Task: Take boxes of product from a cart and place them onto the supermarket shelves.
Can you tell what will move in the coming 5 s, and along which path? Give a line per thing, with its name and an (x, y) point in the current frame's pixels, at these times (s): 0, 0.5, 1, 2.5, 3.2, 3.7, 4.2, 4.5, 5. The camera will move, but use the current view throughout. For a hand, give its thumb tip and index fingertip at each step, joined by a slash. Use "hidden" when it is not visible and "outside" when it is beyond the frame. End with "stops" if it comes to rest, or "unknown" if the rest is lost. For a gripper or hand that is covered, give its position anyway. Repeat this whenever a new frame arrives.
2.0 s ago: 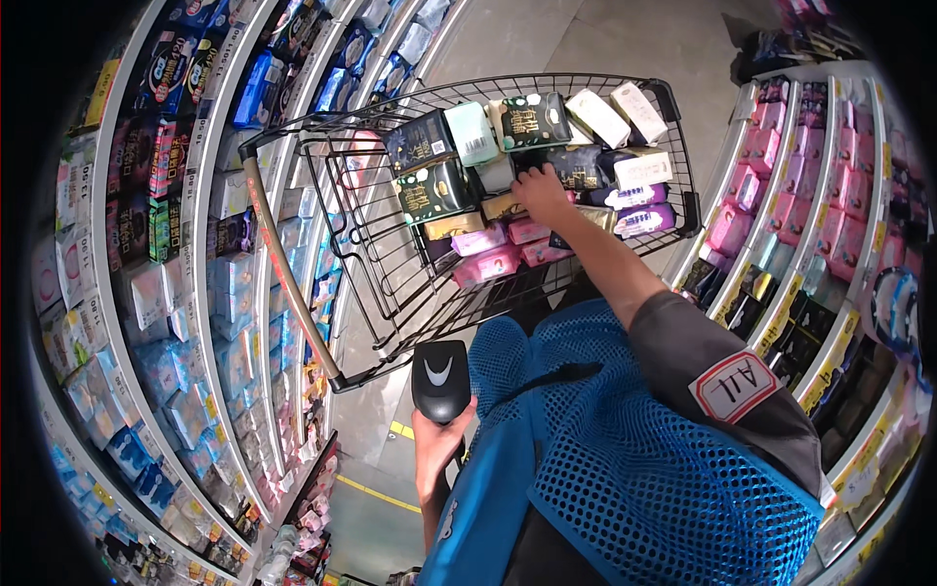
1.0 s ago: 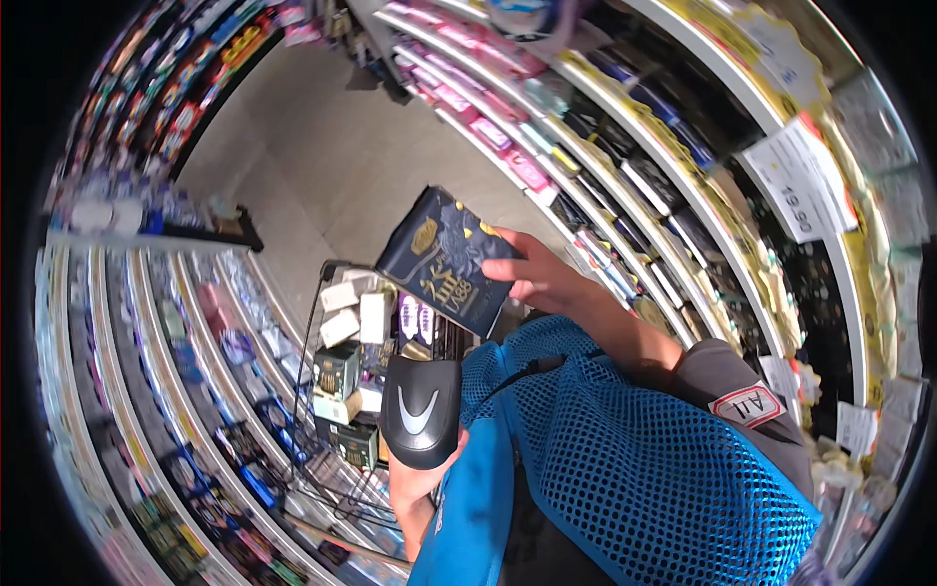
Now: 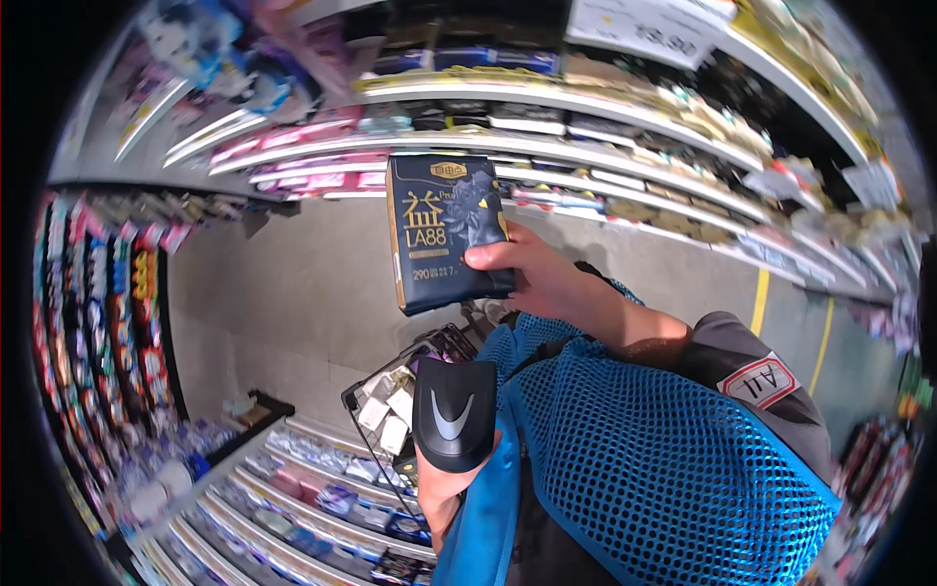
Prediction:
black handheld barcode scanner: (454, 413) (555, 440) (731, 442) (688, 398) (694, 400) (695, 397) (694, 391) (702, 392) (709, 406)
black and gold LA88 pack: (447, 233) (630, 296) (786, 329) (844, 189) hidden hidden hidden hidden hidden
left hand: (492, 435)/(472, 397) (590, 467)/(573, 415) (732, 436)/(744, 397) (700, 425)/(692, 398) (705, 424)/(699, 408) (706, 420)/(702, 408) (704, 415)/(702, 404) (712, 417)/(708, 403) (724, 437)/(709, 416)
right hand: (478, 253)/(446, 224) (664, 322)/(618, 285) (793, 347)/(788, 319) (855, 184)/(862, 174) (834, 168)/(833, 158) (837, 162)/(839, 152) (817, 179)/(821, 175) (829, 192)/(830, 182) (720, 338)/(716, 336)

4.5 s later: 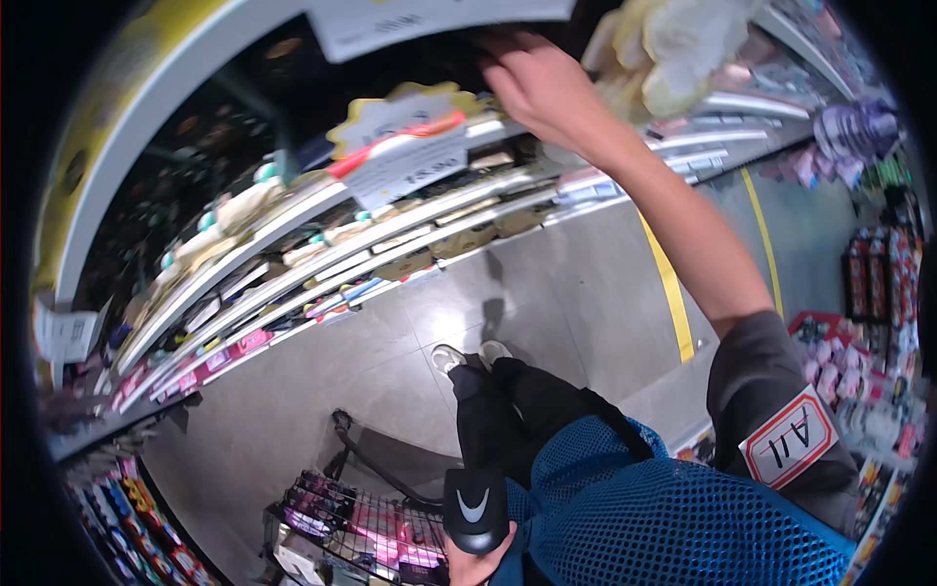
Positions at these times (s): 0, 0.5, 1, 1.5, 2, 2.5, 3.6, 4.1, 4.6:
black handheld barcode scanner: (476, 508) (452, 549) outside outside outside outside outside outside outside
gold and navy LA88 pack: hidden (345, 561) (345, 561) (357, 543) outside outside (259, 538) (264, 585) outside
left hand: (510, 531)/(495, 517) (500, 576)/(468, 554) outside outside outside outside outside outside outside
right hand: (487, 71)/(483, 52) (476, 427)/(467, 429) (358, 558)/(357, 554) (359, 545)/(341, 540) outside outside (226, 514)/(238, 517) (281, 574)/(221, 573) outside

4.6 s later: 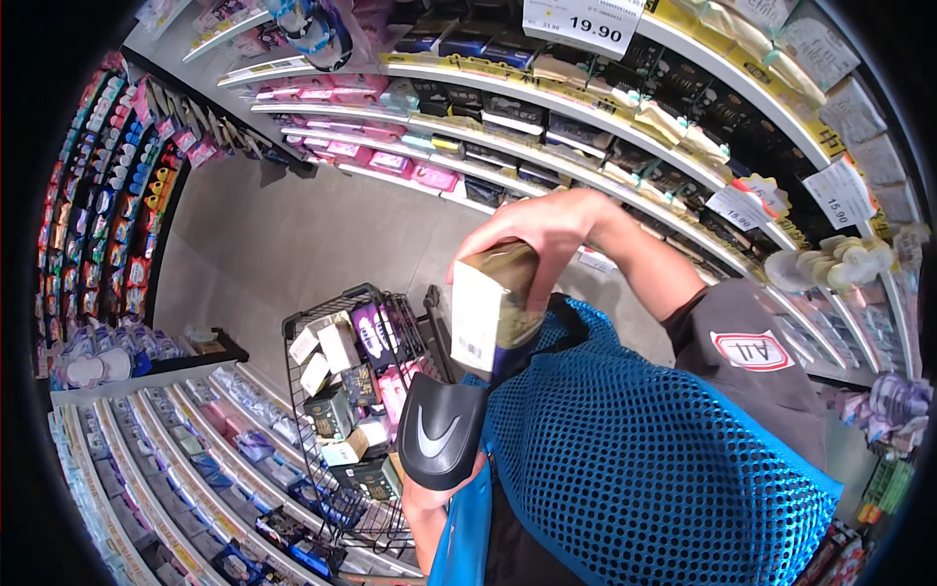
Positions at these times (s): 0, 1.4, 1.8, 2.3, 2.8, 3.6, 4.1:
black handheld barcode scanner: (439, 431) (318, 226) (292, 225) (294, 223) (302, 226) (315, 218) (325, 216)
gold and navy LA88 pack: (495, 309) (454, 20) (407, 14) (418, 36) stops
left hand: (474, 457)/(460, 427) (343, 252)/(336, 230) (310, 251)/(309, 235) (311, 246)/(310, 234) (322, 249)/(317, 236) (332, 236)/(326, 229) (340, 234)/(337, 229)
right hand: (529, 312)/(453, 283) (490, 50)/(486, 13) (417, 37)/(435, 11) (398, 8)/outside (385, 15)/(399, 3) (387, 28)/(397, 14) (380, 36)/(385, 22)

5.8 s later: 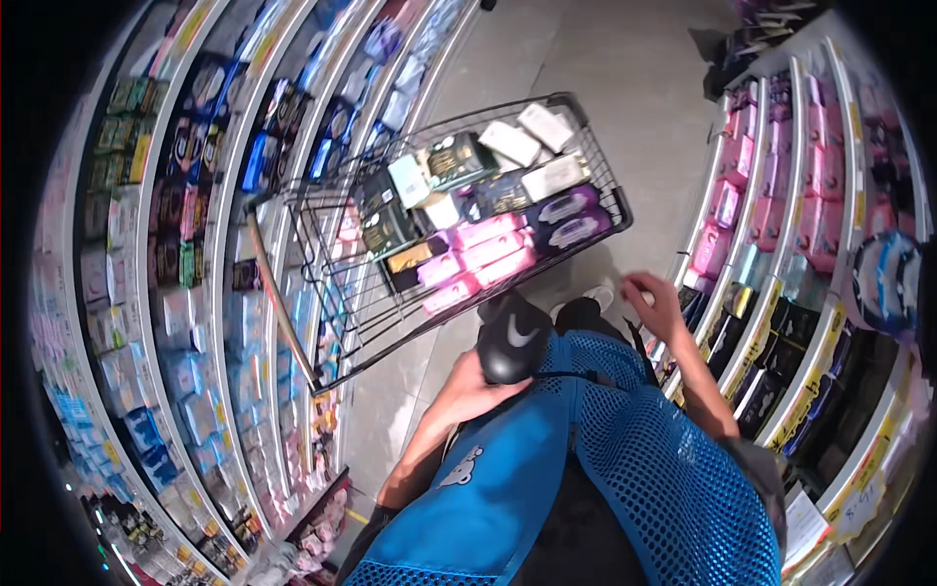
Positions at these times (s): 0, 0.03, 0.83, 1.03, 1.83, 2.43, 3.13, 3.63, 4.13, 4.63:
black handheld barcode scanner: (512, 338) (496, 340) (352, 373) (345, 380) (445, 413) (573, 455) (583, 439) (573, 436) (597, 464) (614, 491)
black and gold LA88 pack: (410, 258) (410, 258) (410, 258) (414, 282) (622, 384) (712, 458) (665, 434) (618, 481) (629, 513) (667, 578)
left hand: (533, 389)/(530, 358) (513, 387)/(508, 359) (370, 395)/(365, 387) (363, 402)/(357, 391) (438, 442)/(466, 398) (541, 483)/(576, 461) (537, 472)/(559, 445) (530, 462)/(546, 447) (559, 486)/(574, 465) (580, 512)/(589, 490)
right hand: (625, 293)/(623, 287) (606, 279)/(605, 273) (423, 274)/(415, 261) (429, 272)/(428, 263) (659, 423)/(665, 365) (712, 488)/(721, 461) (645, 475)/(666, 448) (597, 498)/(621, 478) (635, 535)/(637, 515) outside/(671, 576)

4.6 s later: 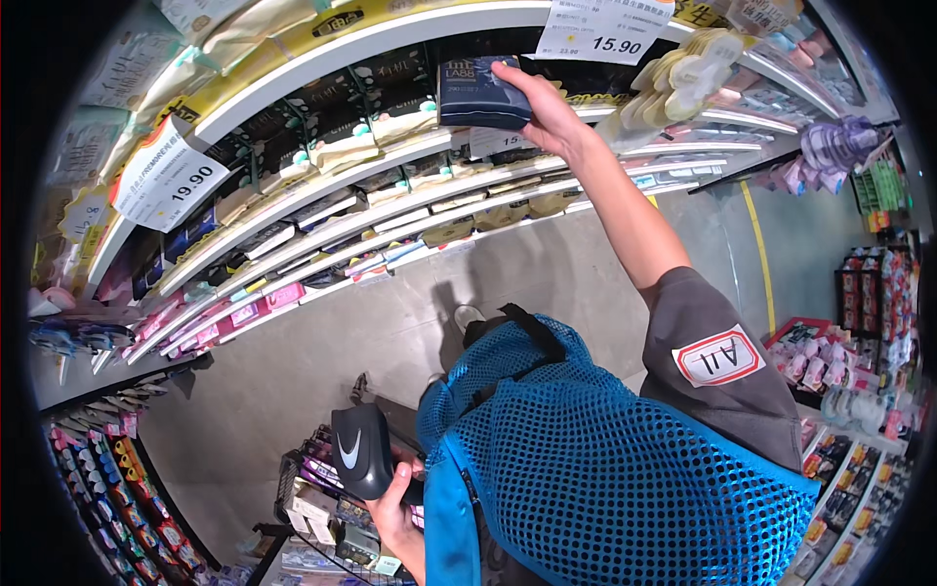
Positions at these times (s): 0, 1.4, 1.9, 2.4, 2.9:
black handheld barcode scanner: (360, 450) (507, 455) (523, 444) (518, 442) (513, 445)
black and gold LA88 pack: (485, 92) (567, 55) hidden hidden hidden
left hand: (406, 468)/(393, 452) (544, 468)/(512, 457) (563, 452)/(530, 446) (556, 451)/(527, 447) (552, 453)/(521, 449)
right hand: (498, 69)/(483, 84) (580, 26)/(575, 17) (585, 43)/(576, 33) (581, 50)/(576, 47) (570, 66)/(570, 54)

